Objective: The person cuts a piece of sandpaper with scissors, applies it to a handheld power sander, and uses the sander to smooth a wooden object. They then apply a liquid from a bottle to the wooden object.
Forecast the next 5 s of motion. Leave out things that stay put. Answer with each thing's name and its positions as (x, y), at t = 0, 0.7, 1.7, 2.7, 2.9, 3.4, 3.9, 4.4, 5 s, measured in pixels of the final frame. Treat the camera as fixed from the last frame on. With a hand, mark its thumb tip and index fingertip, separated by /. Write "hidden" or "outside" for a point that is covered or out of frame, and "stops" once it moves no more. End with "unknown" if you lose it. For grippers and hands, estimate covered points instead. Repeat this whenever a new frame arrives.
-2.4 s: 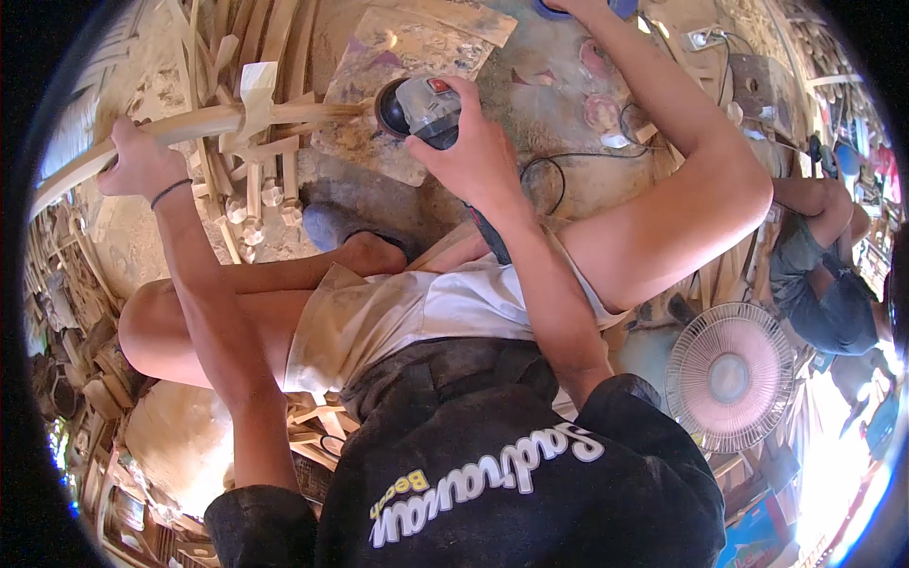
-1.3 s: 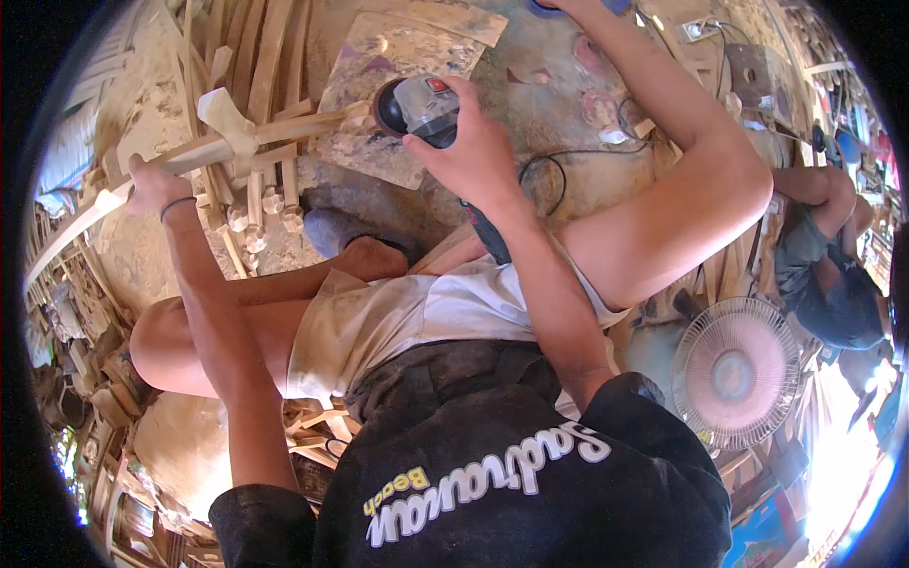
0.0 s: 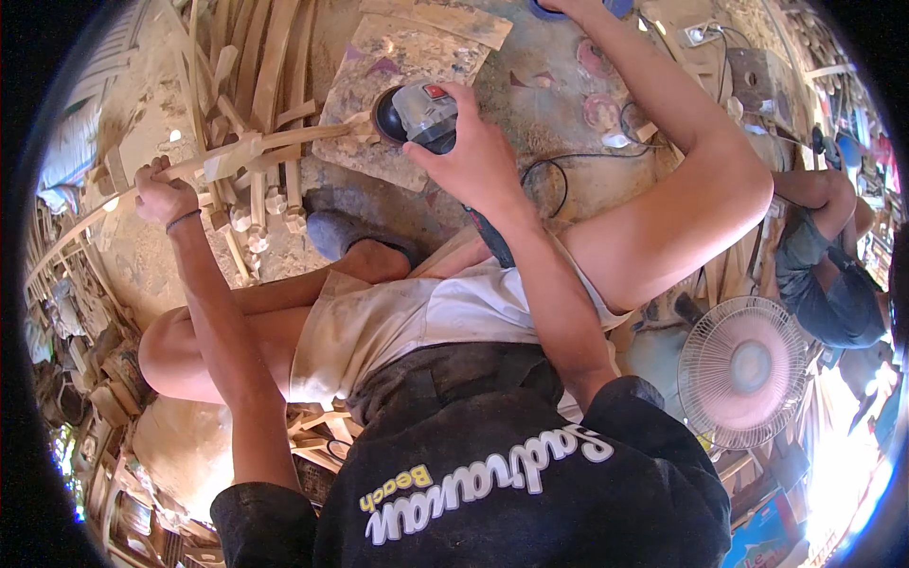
wooden sword: (206, 162) (219, 180) (241, 162) (239, 189) (213, 201) (224, 215) (231, 210) (198, 232) (186, 240)
handheld power sander: (442, 138) (450, 130) (452, 123) (501, 114) (480, 112) (413, 121) (411, 116) (456, 107) (387, 159)
left hand: (150, 164)/(153, 172) (178, 197)/(184, 193) (225, 186)/(220, 187) (311, 121)/(309, 94) (279, 136)/(272, 112) (290, 153)/(294, 124) (291, 155)/(294, 122) (284, 159)/(262, 159) (260, 164)/(241, 163)
right hand: (415, 146)/(448, 90) (425, 132)/(467, 74) (421, 125)/(463, 75) (466, 104)/(525, 56) (442, 114)/(495, 52) (394, 138)/(417, 48) (384, 140)/(414, 43) (409, 121)/(453, 34) (361, 191)/(379, 85)

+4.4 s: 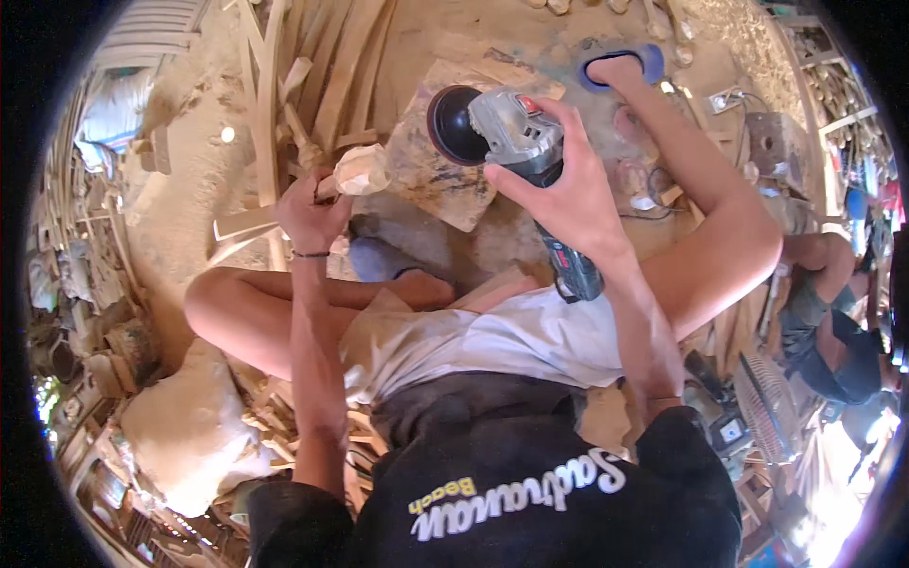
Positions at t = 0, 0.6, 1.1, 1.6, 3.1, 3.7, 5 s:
wooden sword: (259, 223) (246, 227) (244, 230) (247, 200) hidden (188, 166) (428, 120)
handheld power sander: (534, 162) (476, 194) (494, 188) (473, 192) (599, 127) (589, 85) (575, 94)
left hand: (355, 177)/(334, 171) (332, 175)/(314, 170) (326, 185)/(306, 178) (305, 203)/(295, 177) unknown
right hand: (495, 166)/(537, 99) (449, 217)/(475, 130) (461, 209)/(491, 131) (432, 214)/(477, 123) (635, 82)/(576, 77) (599, 69)/(579, 79) (416, 227)/(425, 229)

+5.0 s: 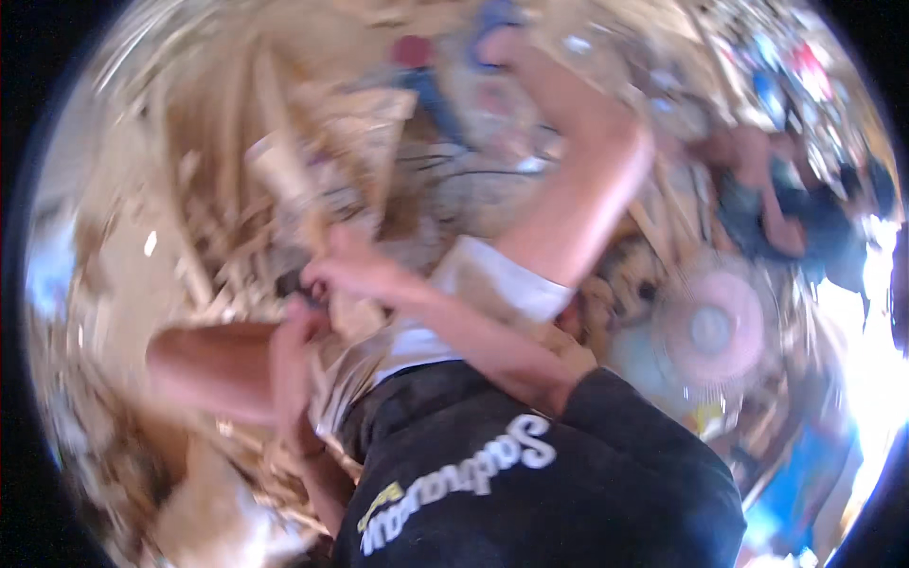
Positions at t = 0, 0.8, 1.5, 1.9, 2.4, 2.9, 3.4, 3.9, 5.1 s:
wooden sword: (288, 177) (237, 253) (224, 168) (137, 155) (131, 168) (126, 188) (119, 182) stops
left hand: (301, 307)/(317, 300) (269, 294)/(297, 256) (251, 186)/(252, 183) (164, 117)/(169, 153) (157, 133)/(172, 161) (147, 148)/(163, 168) (146, 150)/(157, 165) (159, 150)/(161, 175) (176, 162)/(174, 181)
right hand: (311, 271)/(322, 269) (341, 364)/(337, 317) (563, 204)/(564, 209) (583, 193)/(584, 196) (345, 192)/(338, 187) (269, 269)/(239, 246) (253, 277)/(215, 234) (266, 303)/(238, 249) (293, 293)/(267, 253)

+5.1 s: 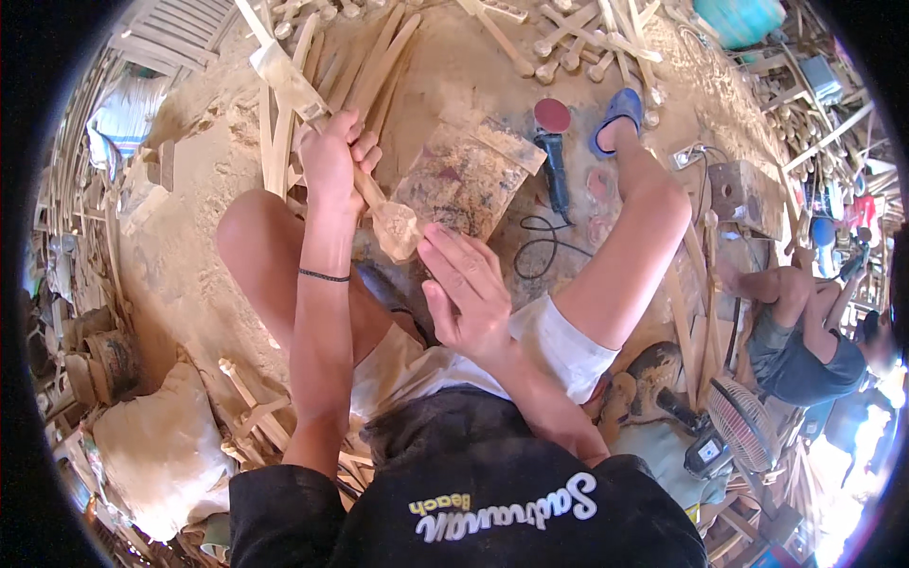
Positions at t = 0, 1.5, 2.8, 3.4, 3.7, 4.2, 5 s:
wooden sword: (291, 82) (305, 91) (331, 177) (344, 173) (320, 84) (365, 187) (362, 207)
white plastic glue bottle: hidden hidden hidden hidden hidden (673, 224) (478, 242)
left hand: (354, 104)/(344, 120) (353, 108)/(356, 127) (304, 108)/(311, 105) (322, 84)/(329, 85) (362, 90)/(376, 95) (349, 83)/(344, 109) (342, 91)/(347, 122)
right hand: (425, 280)/(427, 235) (413, 291)/(406, 246) (435, 331)/(428, 309) (604, 255)/(617, 256) (619, 245)/(628, 247) (658, 221)/(679, 206) (451, 271)/(472, 233)

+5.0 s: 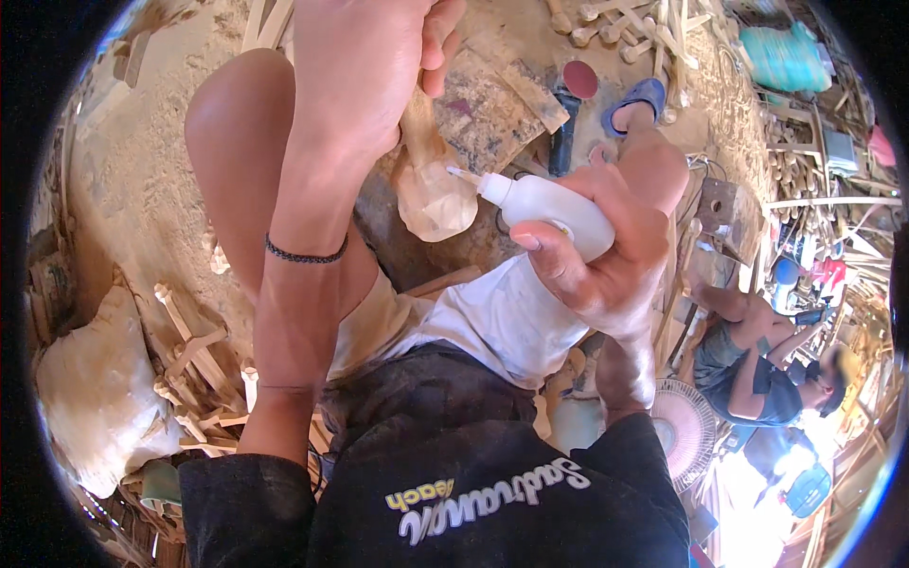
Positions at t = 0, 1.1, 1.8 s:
white plastic glue bottle: (551, 213) (559, 227) (566, 246)
right hand: (504, 239)/(544, 199) (513, 251)/(545, 209) (518, 268)/(552, 230)

